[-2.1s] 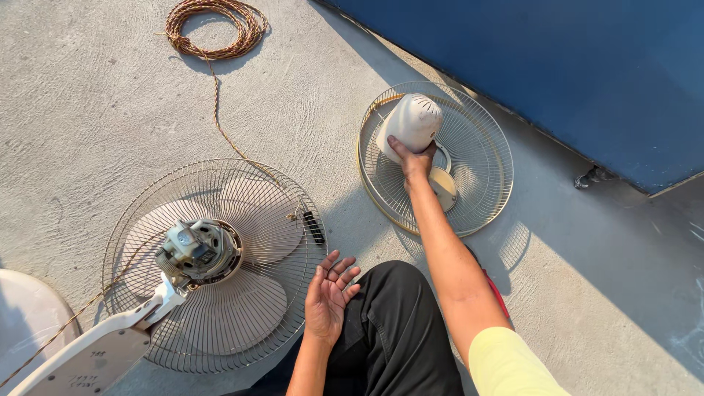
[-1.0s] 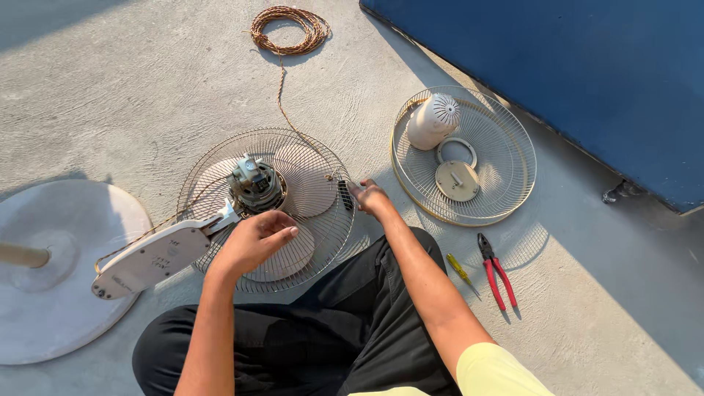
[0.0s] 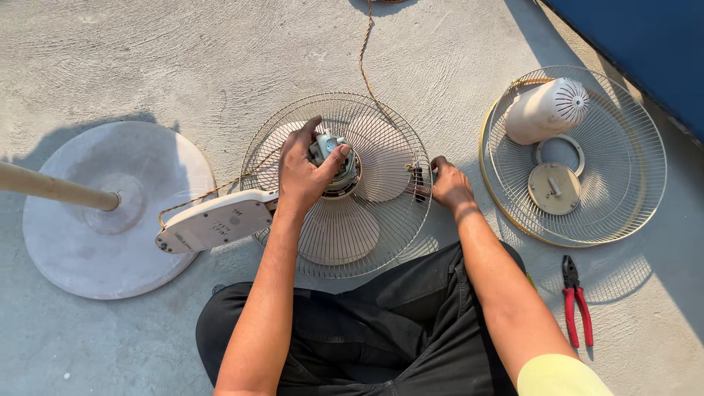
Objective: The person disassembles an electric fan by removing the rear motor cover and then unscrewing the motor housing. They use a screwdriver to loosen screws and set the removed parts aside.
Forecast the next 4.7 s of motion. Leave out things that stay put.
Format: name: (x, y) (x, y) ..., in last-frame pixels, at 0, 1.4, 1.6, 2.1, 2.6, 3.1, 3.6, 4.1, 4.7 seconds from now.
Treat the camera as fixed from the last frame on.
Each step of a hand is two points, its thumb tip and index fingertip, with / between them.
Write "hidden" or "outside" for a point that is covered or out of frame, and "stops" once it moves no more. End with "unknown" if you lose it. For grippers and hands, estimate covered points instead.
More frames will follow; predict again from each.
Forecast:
black-handled screwdriver: (419, 183) (434, 151) (459, 144) (428, 130) (379, 133) (364, 141) (357, 143) (351, 135) (347, 135)
left hand: (346, 149)/(319, 121) (277, 127)/(292, 125) (265, 126)/(269, 120) (331, 149)/(327, 127) (311, 160)/(329, 131) (313, 159)/(328, 127) (313, 161)/(328, 128) (313, 158)/(330, 127) (314, 149)/(329, 126)
right hand: (414, 185)/(434, 164) (433, 159)/(437, 160) (450, 151)/(454, 149) (433, 136)/(439, 121) (379, 137)/(398, 113) (364, 149)/(381, 126) (356, 153)/(368, 129) (344, 145)/(361, 121) (338, 142)/(355, 122)

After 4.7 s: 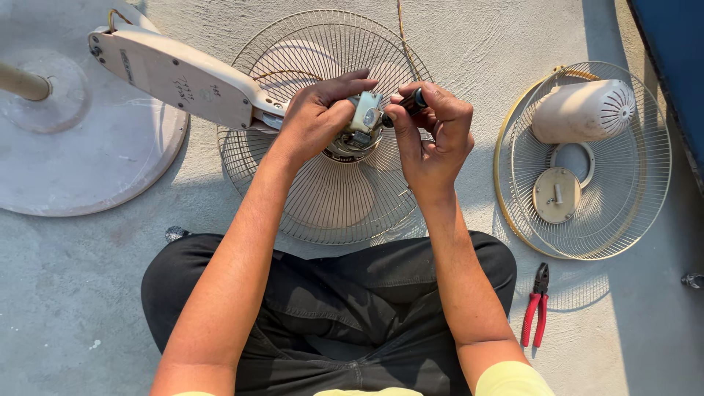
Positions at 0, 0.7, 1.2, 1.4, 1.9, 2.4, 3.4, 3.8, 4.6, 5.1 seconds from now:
black-handled screwdriver: (404, 107) (398, 114) (405, 107) (406, 112) (414, 107) (417, 109) (414, 110) (418, 113) (411, 111) (417, 106)
left hand: (346, 104)/(373, 80) (346, 104)/(371, 78) (348, 101)/(369, 77) (348, 101)/(369, 77) (338, 101)/(366, 74) (340, 110)/(365, 67) (340, 108)/(366, 70) (338, 110)/(365, 72) (336, 110)/(364, 76) (362, 107)/(359, 77)
right hand: (388, 111)/(422, 95) (410, 112)/(420, 99) (425, 100)/(428, 85) (410, 106)/(431, 89) (428, 106)/(441, 88) (427, 108)/(451, 94) (423, 111)/(436, 92) (423, 119)/(444, 99) (414, 115)/(432, 95) (431, 106)/(440, 84)

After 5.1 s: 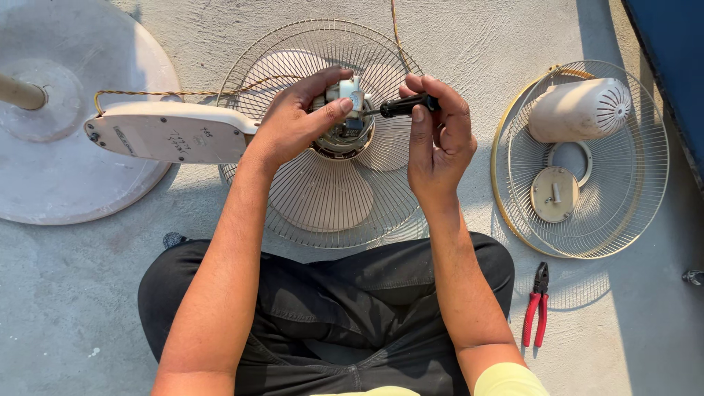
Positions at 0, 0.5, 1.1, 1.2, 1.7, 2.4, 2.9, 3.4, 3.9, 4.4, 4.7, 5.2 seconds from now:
black-handled screwdriver: (403, 107) (441, 96) (471, 113) (470, 112) (438, 109) (421, 107) (404, 115) (396, 116) (392, 116) (395, 111) (387, 112) (382, 121)
fan head with motor, blades, rear grille and neck: (337, 128) (344, 124) (359, 129) (360, 129) (362, 127) (351, 125) (349, 126) (343, 126) (342, 127) (341, 127) (338, 127) (330, 128)
left hand: (349, 109)/(347, 79) (357, 135)/(347, 74) (344, 143)/(362, 85) (344, 143)/(362, 85) (351, 142)/(361, 77) (349, 143)/(353, 71) (345, 143)/(353, 70) (340, 145)/(349, 71) (342, 147)/(351, 70) (340, 146)/(350, 70) (346, 153)/(353, 73) (335, 148)/(351, 73)
right hand: (418, 107)/(425, 84) (464, 96)/(481, 69) (493, 102)/(500, 85) (492, 102)/(499, 82) (462, 100)/(462, 79) (415, 116)/(442, 92) (396, 125)/(414, 100) (391, 125)/(402, 99) (389, 125)/(398, 100) (396, 118)/(404, 88) (378, 120)/(391, 91) (384, 119)/(397, 92)

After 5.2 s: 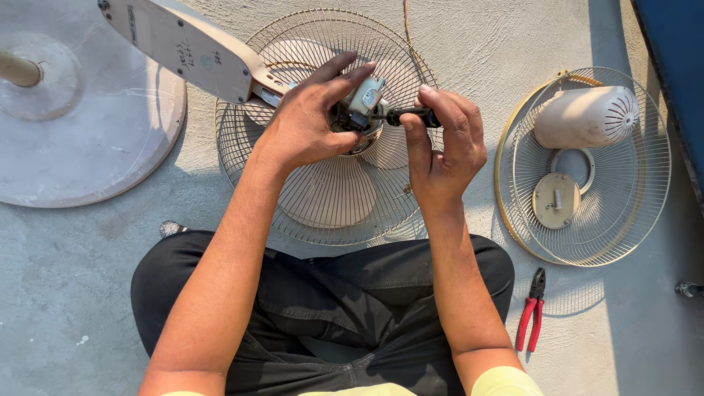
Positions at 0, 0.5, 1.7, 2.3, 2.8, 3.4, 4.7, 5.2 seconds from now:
black-handled screwdriver: (405, 117) (420, 118) (402, 132) (402, 132) (400, 134) (503, 128) (533, 223) (471, 177)
fan head with motor, blades, rear grille and neck: (344, 120) (347, 120) (347, 121) (345, 122) (345, 122) (350, 121) (355, 119) (358, 123)
left hand: (348, 142)/(371, 64) (351, 143)/(370, 65) (358, 141)/(371, 61) (354, 138)/(371, 61) (359, 142)/(370, 63) (356, 145)/(371, 64) (366, 135)/(360, 64) (369, 141)/(361, 71)
right hand: (407, 114)/(423, 86) (443, 125)/(456, 100) (377, 119)/(378, 109) (376, 121)/(380, 118) (375, 120)/(378, 114) (476, 114)/(479, 113) (552, 179)/(549, 184) (464, 184)/(465, 179)

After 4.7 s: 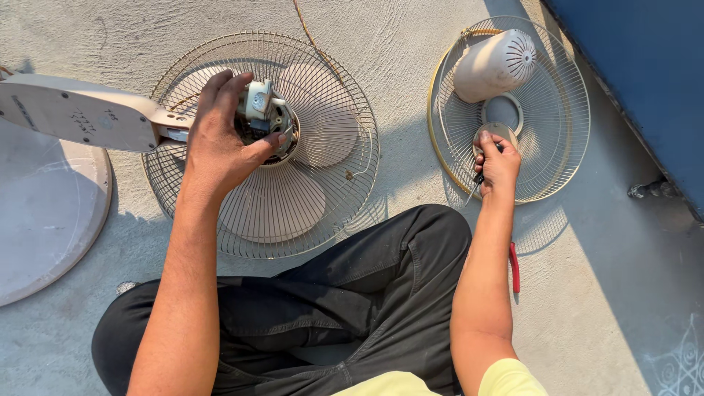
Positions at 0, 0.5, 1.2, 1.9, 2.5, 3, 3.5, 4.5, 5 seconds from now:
black-handled screwdriver: (481, 175) (414, 148) (374, 154) (372, 162) (374, 161) (372, 170) (377, 161) (382, 169) (337, 121)
fan head with motor, blades, rear grille and neck: (264, 131) (269, 134) (260, 132) (270, 136) (273, 135) (279, 135) (280, 130) stops
left hand: (281, 143)/(250, 77) (285, 148)/(253, 82) (280, 133)/(218, 90) (257, 137)/(242, 63) (251, 142)/(256, 77) (247, 137)/(258, 81) (261, 152)/(256, 84) (305, 161)/(269, 73) (301, 165)/(269, 70)
right hand: (484, 129)/(484, 134) (409, 157)/(409, 152) (355, 160)/(360, 136) (351, 179)/(354, 139) (353, 182)/(358, 145) (353, 182)/(357, 172) (355, 179)/(359, 145) (373, 164)/(362, 134) (333, 126)/(352, 93)

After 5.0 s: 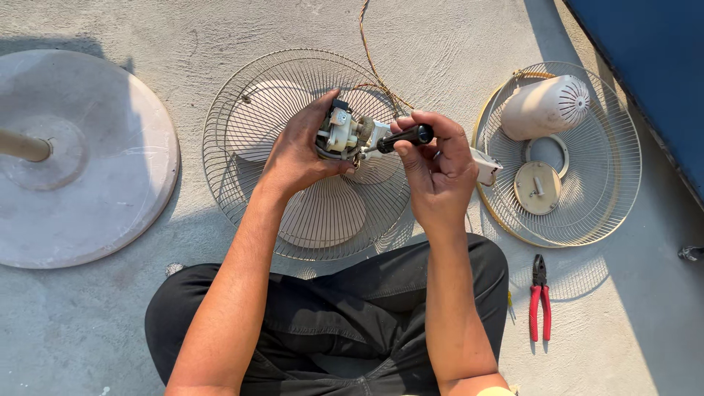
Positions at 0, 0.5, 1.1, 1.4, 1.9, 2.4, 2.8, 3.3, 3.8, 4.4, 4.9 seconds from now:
black-handled screwdriver: (400, 139) (374, 141) (372, 148) (368, 149) (357, 143) (343, 142) (343, 143) (338, 147) (347, 149) (349, 146) (355, 144)
fan head with motor, blades, rear grille and neck: (333, 142) (328, 143) stops
right hand: (396, 142)/(418, 115) (373, 149)/(388, 129) (376, 155)/(389, 135) (373, 159)/(385, 139) (349, 152)/(366, 129) (343, 118)/(362, 126) (345, 125)/(352, 120) (334, 134)/(349, 130) (350, 140)/(358, 111) (343, 160)/(352, 116) (355, 140)/(374, 118)

